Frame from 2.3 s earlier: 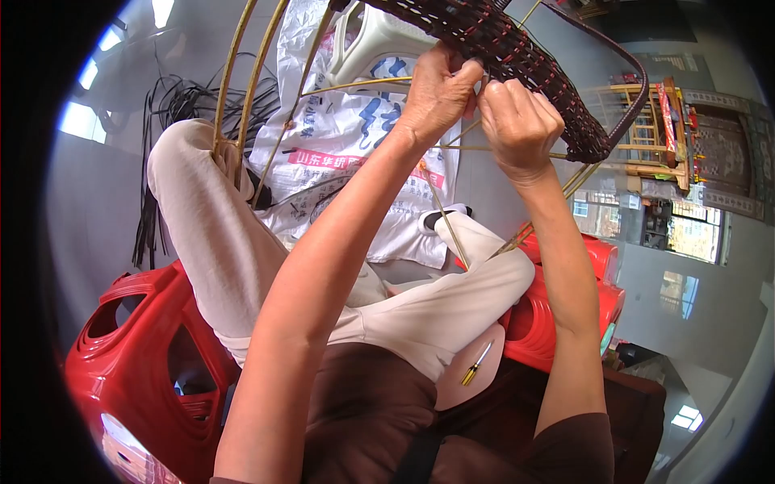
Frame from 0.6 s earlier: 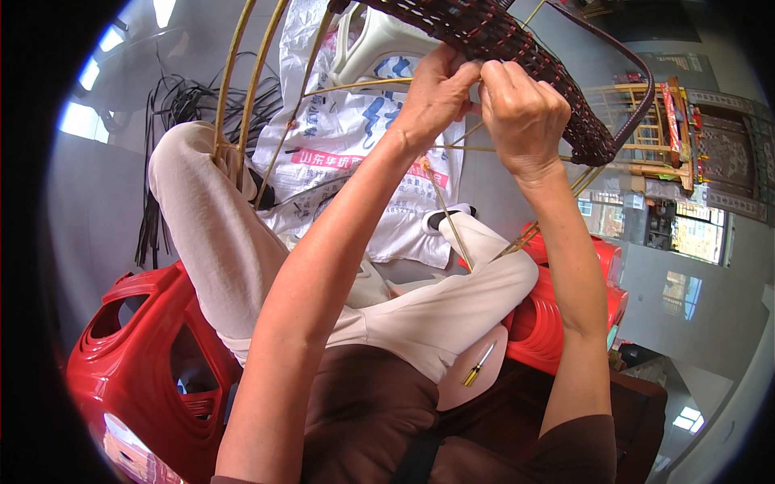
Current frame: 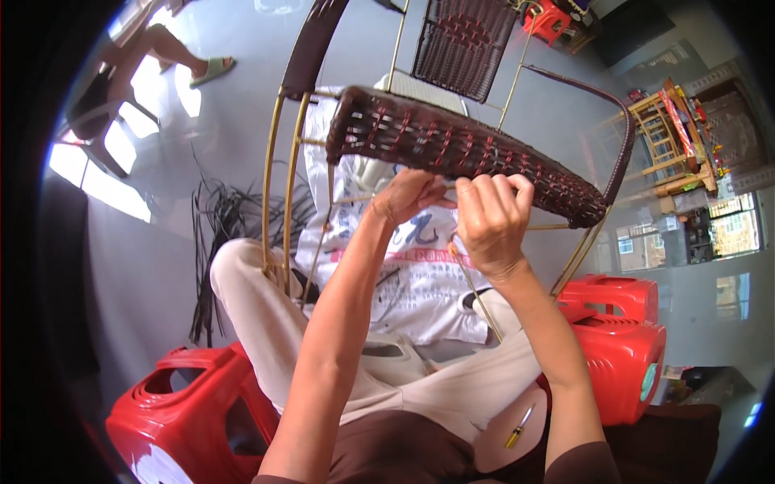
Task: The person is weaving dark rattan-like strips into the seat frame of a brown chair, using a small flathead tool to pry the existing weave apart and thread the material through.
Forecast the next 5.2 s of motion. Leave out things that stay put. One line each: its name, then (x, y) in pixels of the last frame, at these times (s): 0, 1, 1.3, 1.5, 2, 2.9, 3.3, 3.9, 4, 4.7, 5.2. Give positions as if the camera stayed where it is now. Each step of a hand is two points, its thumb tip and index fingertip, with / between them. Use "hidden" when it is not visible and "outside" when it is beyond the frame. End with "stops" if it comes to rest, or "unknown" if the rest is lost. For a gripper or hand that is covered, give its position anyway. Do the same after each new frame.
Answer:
brown woven chair with gold frame: (454, 131) (465, 135) (497, 154) (499, 151) (496, 157) (479, 144) (464, 131) (465, 125) (464, 126) (473, 125) (477, 125)
dark rattan strip: (452, 183) (498, 191) (488, 200) (488, 198) (466, 183) (465, 173) (458, 174) (435, 192) (433, 192) (420, 195) (433, 184)
left hand: (439, 170)/(430, 181) (439, 170)/(454, 168) (451, 177)/(466, 166) (455, 176)/(464, 166) (449, 175)/(457, 166) (442, 132)/(470, 143) (437, 133)/(467, 134) (450, 156)/(454, 151) (441, 160)/(446, 156) (409, 215)/(410, 227) (437, 248)/(436, 242)
right hand: (464, 192)/(463, 187) (478, 214)/(480, 191) (500, 200)/(487, 186) (495, 204)/(495, 193) (469, 181)/(469, 183) (467, 160)/(478, 176) (468, 165)/(478, 183) (461, 198)/(467, 178) (456, 202)/(459, 178) (443, 192)/(443, 174) (432, 190)/(423, 214)

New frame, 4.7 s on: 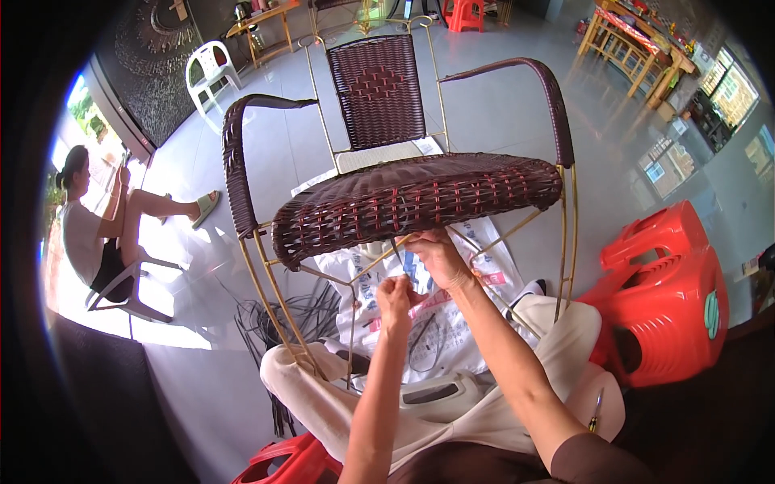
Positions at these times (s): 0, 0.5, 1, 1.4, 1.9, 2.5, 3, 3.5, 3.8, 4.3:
brown woven chair with gold frame: (403, 175) (407, 173) (413, 171) (419, 174) (428, 201) (438, 208) (428, 213) (427, 224) (428, 226) (433, 227)
dark rattan strip: (397, 254) (397, 244) (410, 245) (395, 244) (403, 295) (407, 303) (400, 315) (415, 326) (414, 326) (421, 318)
left hand: (402, 273)/(407, 282) (427, 295)/(427, 288) (367, 243)/(369, 181) (374, 247)/(363, 188) (370, 284)/(367, 224) (413, 306)/(398, 241) (418, 314)/(401, 271) (429, 330)/(412, 296) (428, 333)/(409, 300) (443, 329)/(415, 284)
right hand: (408, 246)/(400, 231) (393, 252)/(401, 272) (423, 256)/(418, 275) (393, 252)/(398, 279) (372, 333)/(397, 342) (378, 349)/(401, 350) (376, 359)/(391, 355) (387, 378)/(382, 363) (390, 377)/(384, 366) (384, 380)/(381, 367)

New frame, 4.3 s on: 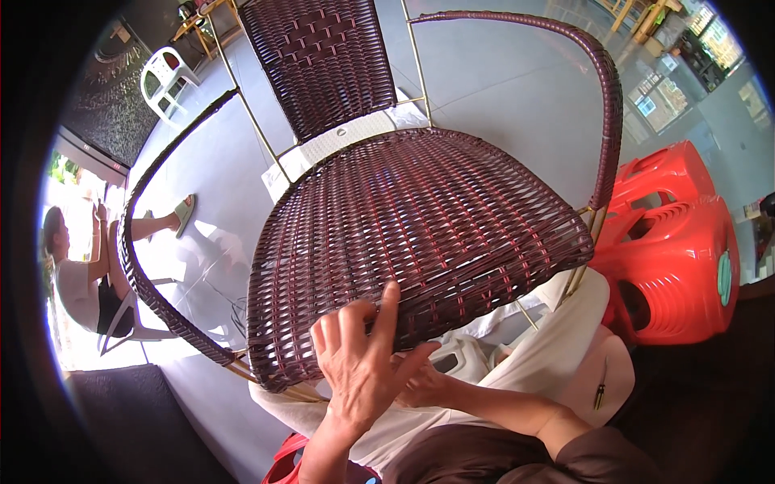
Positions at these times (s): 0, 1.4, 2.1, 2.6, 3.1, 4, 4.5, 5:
brown woven chair with gold frame: (400, 227) (386, 232) (386, 238) (395, 239) (397, 242) (409, 238) (409, 243) (414, 239)
dark rattan strip: (404, 327) (386, 340) (388, 341) (384, 332) (387, 334) (388, 337) stops
left hand: (427, 348)/(386, 302) (414, 356)/(366, 324) (377, 343)/(370, 322) (366, 325)/(365, 316) (368, 328)/(373, 318) (373, 334)/(367, 323) (375, 340)/(376, 319) (367, 339)/(376, 324)
right hand: (378, 388)/(373, 377) (389, 392)/(384, 383) (377, 392)/(406, 396) (373, 399)/(403, 399) stops

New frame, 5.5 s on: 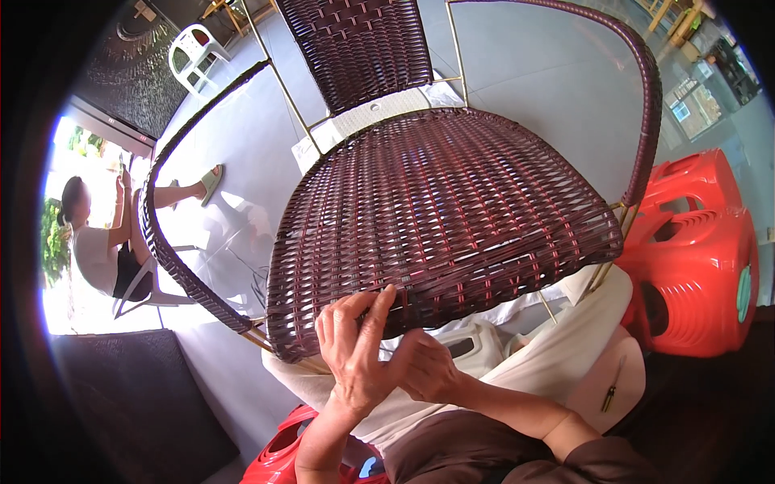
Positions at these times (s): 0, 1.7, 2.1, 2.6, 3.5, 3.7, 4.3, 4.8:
brown woven chair with gold frame: (427, 208) (434, 209) (430, 210) (426, 213) (436, 221) (427, 222) (410, 231) (432, 207)
yellow-handled flathead screwdriver: (612, 387) (612, 387) (612, 387) (612, 387) (616, 387) (639, 367) (482, 309) (590, 268)
dark rattan strip: (406, 309) (414, 307) (408, 309) (411, 312) (410, 325) stops
left hand: (409, 329)/(391, 292) (396, 326)/(396, 303) (396, 326)/(381, 305) (374, 319)/(348, 276) (401, 341)/(354, 273) (408, 341)/(359, 275) (413, 347)/(364, 286) (384, 310)/(340, 243)
right hand: (388, 373)/(397, 370) (389, 382)/(417, 380) (391, 379)/(411, 375) (392, 379)/(418, 376) (608, 397)/(614, 391) (627, 378)/(632, 371) (529, 299)/(516, 274) (593, 261)/(590, 236)

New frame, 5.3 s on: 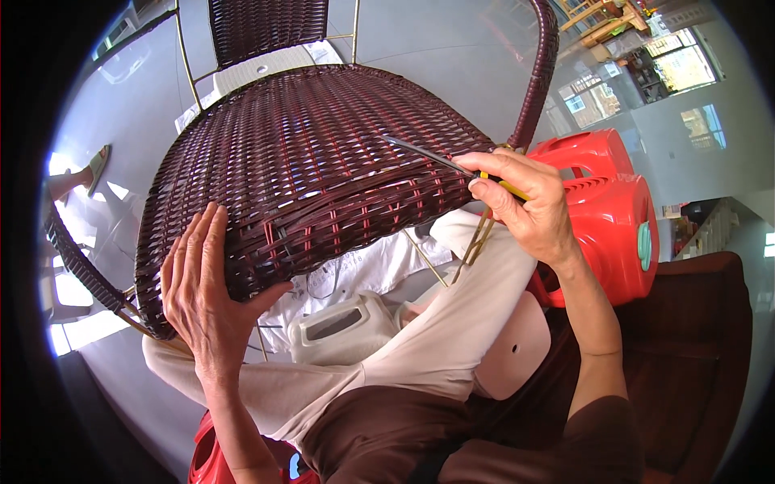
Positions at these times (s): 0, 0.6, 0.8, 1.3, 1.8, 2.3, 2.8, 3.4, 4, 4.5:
brown woven chair with gold frame: (309, 157) (277, 168) (279, 164) (275, 165) (274, 162) (275, 161) (283, 158) (282, 160) (280, 159) (292, 156)
yellow-handled flathead screwdriver: (463, 169) (393, 217) (360, 232) (338, 227) (324, 231) (334, 228) (337, 229) (338, 233) (333, 227) (338, 226)
dark rattan strip: (282, 246) (282, 246) (282, 246) (282, 246) (282, 246) (282, 246) (287, 262) (290, 262) (280, 250) (281, 253)
left hand: (270, 287)/(217, 207) (291, 295)/(229, 224) (297, 296)/(232, 227) (299, 298)/(238, 234) (301, 299)/(241, 239) (303, 296)/(268, 243) (293, 301)/(290, 261) (293, 307)/(289, 268) (285, 264)/(270, 260) (275, 273)/(268, 271)
right hand: (472, 189)/(463, 165) (425, 224)/(400, 206) (409, 234)/(377, 221) (408, 240)/(360, 224) (393, 240)/(340, 227) (376, 246)/(351, 224) (376, 242)/(354, 226) (380, 243)/(356, 228) (371, 242)/(349, 227) (369, 249)/(349, 231)

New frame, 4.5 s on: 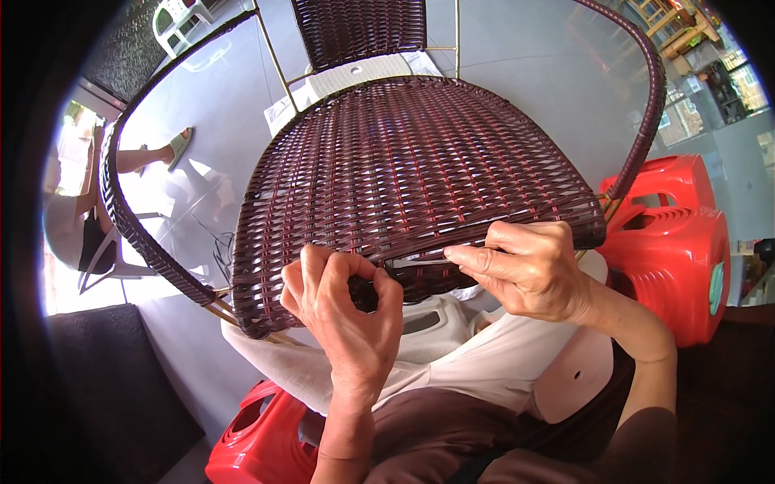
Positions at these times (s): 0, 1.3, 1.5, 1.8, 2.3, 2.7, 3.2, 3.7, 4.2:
yellow-handled flathead screwdriver: (451, 260) (448, 260) (447, 258) (449, 258) (447, 256) (448, 259) (472, 283) (590, 369) (584, 367)
left hand: (373, 281)/(367, 279) (383, 297)/(377, 275) (381, 299)/(378, 277) (379, 297)/(371, 276) (386, 295)/(380, 275) (394, 298)/(378, 240) (396, 298)/(383, 256) (372, 319)/(383, 231) (366, 301)/(384, 228)
right hand: (467, 271)/(451, 253) (466, 272)/(454, 255) (469, 271)/(453, 253) (466, 273)/(454, 253) (468, 271)/(452, 252) (465, 273)/(448, 253) (503, 292)/(490, 267) (585, 369)/(592, 359) (581, 359)/(591, 344)

